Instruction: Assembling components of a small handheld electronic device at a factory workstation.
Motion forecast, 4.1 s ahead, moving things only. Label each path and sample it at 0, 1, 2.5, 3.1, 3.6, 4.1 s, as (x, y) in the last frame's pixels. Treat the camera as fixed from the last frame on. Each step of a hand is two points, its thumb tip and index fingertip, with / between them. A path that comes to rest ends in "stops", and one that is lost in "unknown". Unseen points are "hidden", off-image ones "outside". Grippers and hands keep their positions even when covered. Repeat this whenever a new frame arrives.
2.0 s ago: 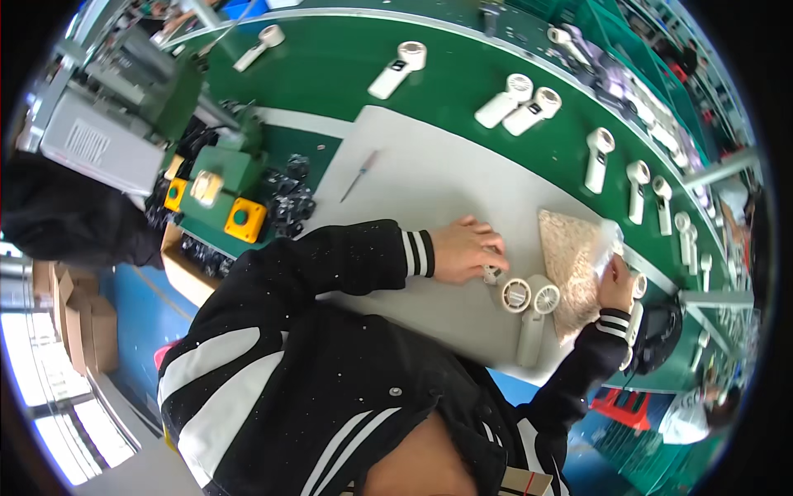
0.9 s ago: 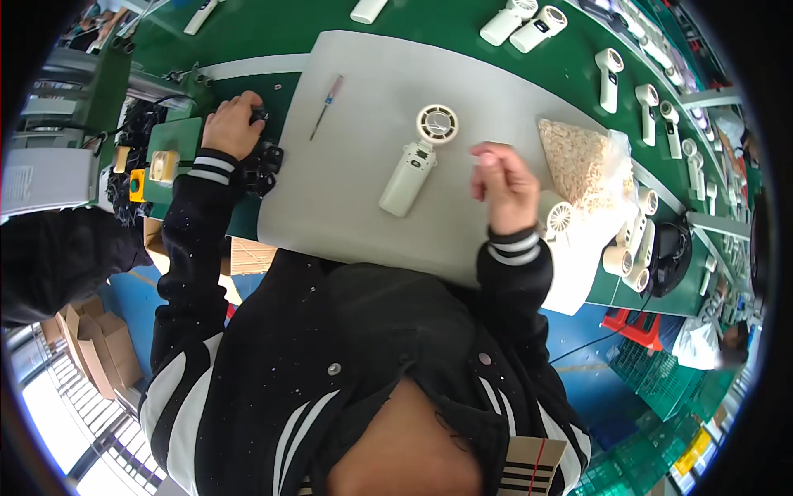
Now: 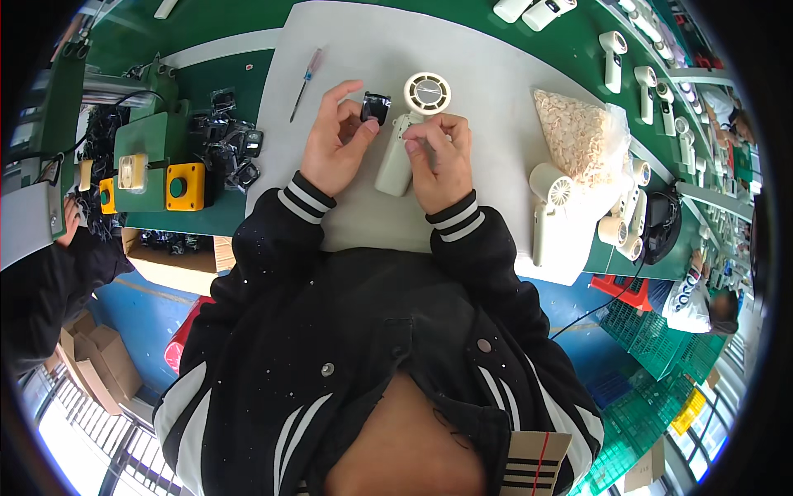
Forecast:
white handheld fan: (406, 139) (406, 131) (486, 90) (499, 62) (544, 10) (570, 29)
white handheld fan: (546, 212) (546, 212) (546, 212) (546, 212) (549, 222) (551, 231)
small black cover panel: (375, 108) (409, 122) (497, 101) (521, 64) hidden hidden
left hand: (373, 126)/(370, 96) (398, 122)/(390, 111) (502, 110)/(503, 92) (525, 60)/(524, 46) (476, 73)/(476, 48) (541, 214)/(564, 207)
right hand: (412, 146)/(406, 138) (418, 128)/(429, 138) (502, 109)/(512, 85) (507, 90)/(512, 76) (586, 34)/(581, 28) (621, 200)/(629, 201)

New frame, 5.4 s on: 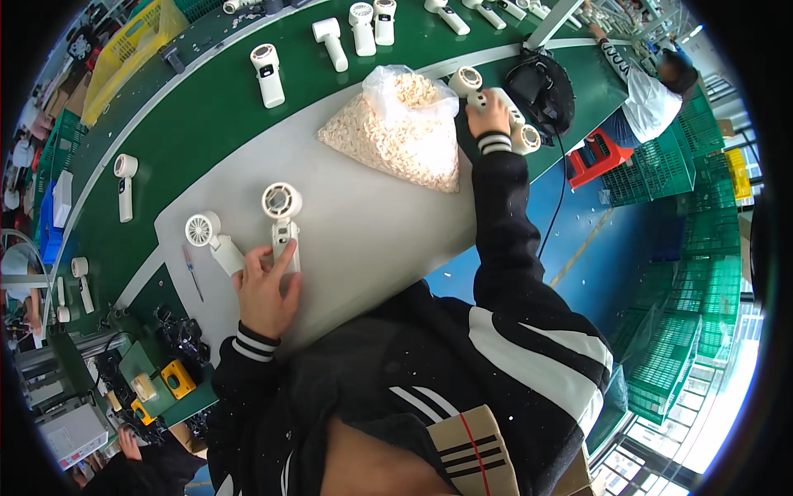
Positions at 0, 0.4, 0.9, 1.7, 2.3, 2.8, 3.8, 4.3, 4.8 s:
white handheld fan: (218, 244) (218, 244) (218, 244) (214, 242) (227, 259) (228, 262) (211, 258) (210, 254) (219, 252)
white handheld fan: (284, 228) (247, 238) (243, 240) (237, 223) stops
white handheld fan: (475, 95) (472, 77) (271, 211) (276, 202) stops
small black cover panel: hidden hidden hidden hidden hidden (158, 324) (180, 284) (180, 278) (195, 261)
left hand: (294, 284)/(292, 248) (278, 273)/(264, 243) (283, 259)/(262, 234) (237, 264)/(214, 241) (229, 278)/(210, 263) (165, 322)/(155, 309) (201, 282)/(186, 262) (201, 276)/(195, 264) (213, 259)/(202, 253)
right hand: (465, 103)/(473, 91) (454, 108)/(468, 87) (295, 220)/(284, 185) (414, 100)/(406, 93) (345, 106)/(334, 101) (242, 263)/(235, 261) (220, 261)/(214, 259) (218, 253)/(209, 240) (222, 241)/(221, 236)

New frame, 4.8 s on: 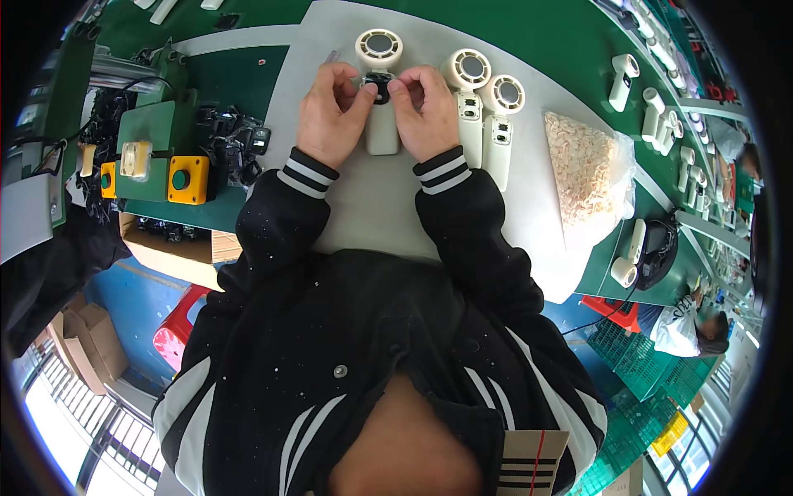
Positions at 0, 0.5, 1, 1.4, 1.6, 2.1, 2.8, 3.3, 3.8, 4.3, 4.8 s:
white handheld fan: (380, 94) (383, 96) (394, 81) (396, 83) (402, 79) (423, 89) (474, 74) outside outside stops
white handheld fan: (468, 108) (468, 108) (468, 108) (468, 108) (468, 108) (468, 108) (468, 108) (468, 108) (468, 108) (446, 104) (416, 120)
small black cover panel: (378, 87) (383, 86) (393, 81) (394, 83) (400, 81) (417, 110) (481, 76) (491, 34) outside stops
small black cover panel: hidden hidden hidden hidden hidden hidden hidden (309, 3) (373, 87) (435, 161) (381, 125)
left hand: (368, 94)/(360, 76) (372, 94)/(365, 79) (379, 100)/(379, 65) (384, 101)/(384, 67) (388, 103)/(386, 67) (413, 99)/(407, 77) (331, 0)/outside (300, 11)/(304, 1) (384, 90)/(384, 81) (444, 167)/(446, 163) (386, 148)/(393, 137)
right hand: (395, 90)/(400, 85) (393, 91)/(392, 75) (400, 95)/(402, 68) (403, 97)/(408, 70) (409, 97)/(413, 69) (423, 93)/(422, 79) (457, 84)/(473, 52) outside (675, 179)/(675, 158) (623, 183)/(621, 177) (657, 185)/(651, 181)

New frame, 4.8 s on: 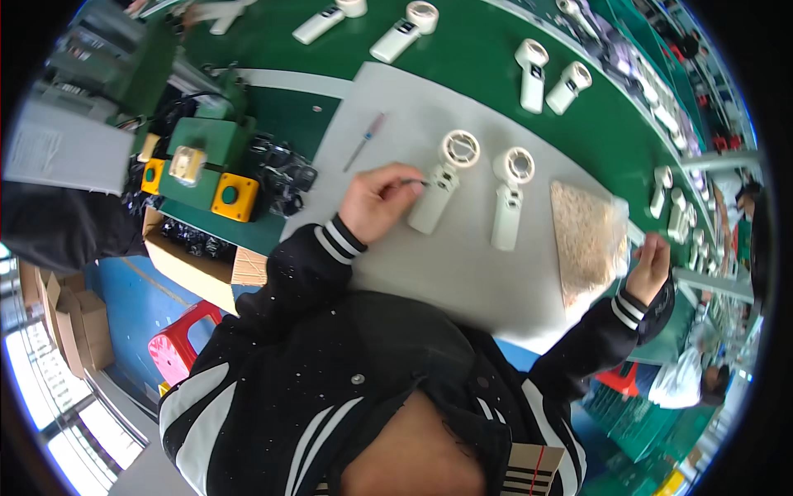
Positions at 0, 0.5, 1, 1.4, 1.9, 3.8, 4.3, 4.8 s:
white handheld fan: (441, 182) (441, 182) (442, 181) (437, 179) (438, 178) (555, 92) stops
white handheld fan: (511, 198) (511, 198) (511, 198) (511, 198) (511, 198) (483, 202) stops
small black cover panel: (414, 182) (407, 167) (420, 168) (427, 166) (436, 172) (558, 88) stops
left hand: (412, 203)/(420, 194) (406, 185)/(411, 162) (414, 175)/(419, 165) (420, 168)/(425, 162) (429, 173)/(428, 160) (449, 231)/(462, 218) (295, 190)/(302, 171) (317, 158)/(318, 153)
right hand: (646, 239)/(641, 237) (458, 197)/(453, 187) (447, 188)/(444, 178) (450, 180)/(455, 177) (448, 187)/(456, 178) (635, 226)/(634, 206) (602, 242)/(603, 229) (613, 235)/(611, 231)

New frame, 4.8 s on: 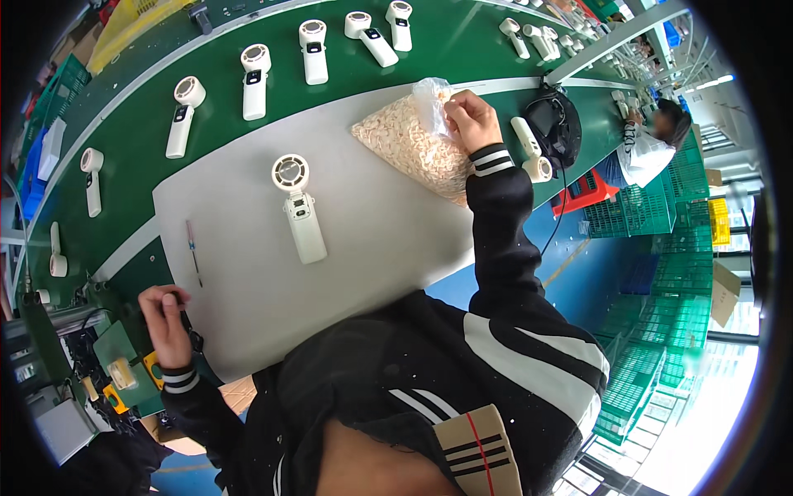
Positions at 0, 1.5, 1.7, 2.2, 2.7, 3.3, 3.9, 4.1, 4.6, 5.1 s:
white handheld fan: (300, 208) (300, 208) (300, 209) (297, 207) (296, 207) (289, 206) (286, 194) (274, 191) (258, 200) (259, 200)
small black cover panel: (181, 310) (247, 244) (271, 239) (279, 207) (297, 200) (289, 200) (283, 207) (281, 209) (259, 197) (262, 199)
left hand: (176, 295)/(173, 290) (254, 246)/(246, 237) (271, 246)/(263, 230) (274, 221)/(273, 205) (285, 205)/(287, 199) (289, 211)/(283, 195) (285, 210)/(275, 190) (272, 202)/(267, 190) (255, 211)/(248, 191) (256, 216)/(247, 189)
right hand: (452, 110)/(447, 108) (318, 213)/(315, 207) (312, 213)/(310, 209) (305, 211)/(297, 205) (309, 203)/(310, 198) (304, 203)/(299, 187) (292, 204)/(284, 185) (285, 208)/(277, 185) (268, 213)/(260, 186) (272, 217)/(260, 186)

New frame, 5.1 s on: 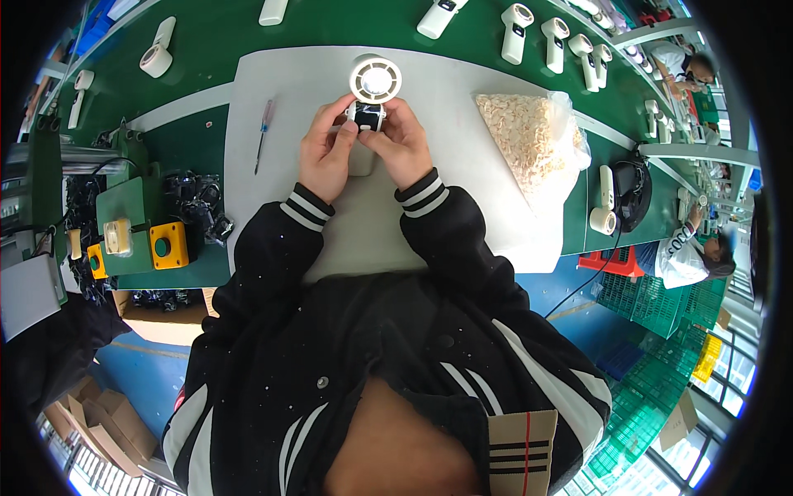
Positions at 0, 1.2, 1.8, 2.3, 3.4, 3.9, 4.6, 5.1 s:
white handheld fan: (367, 115) (367, 115) (367, 115) (254, 161) (396, 57) (376, 40) (369, 35) (365, 30)
small black cover panel: (367, 115) (366, 115) (367, 117) (250, 169) (357, 73) (335, 60) (330, 51) (328, 49)
small screwdriver: (264, 134) (264, 134) (264, 134) (276, 126) outside (511, 82) (473, 57) (468, 53)
left hand: (353, 129)/(357, 99) (355, 129)/(359, 99) (356, 128)/(355, 94) (237, 172)/(238, 143) (318, 34)/(352, 47) (295, 6)/(339, 14) (287, 5)/(334, 15) (287, 3)/(331, 14)
right hand: (367, 138)/(370, 103) (365, 136)/(371, 102) (367, 137)/(367, 99) (294, 119)/(274, 103) (518, 28)/(498, 13) (532, 121)/(510, 85) (513, 97)/(486, 74) (506, 92)/(482, 71)

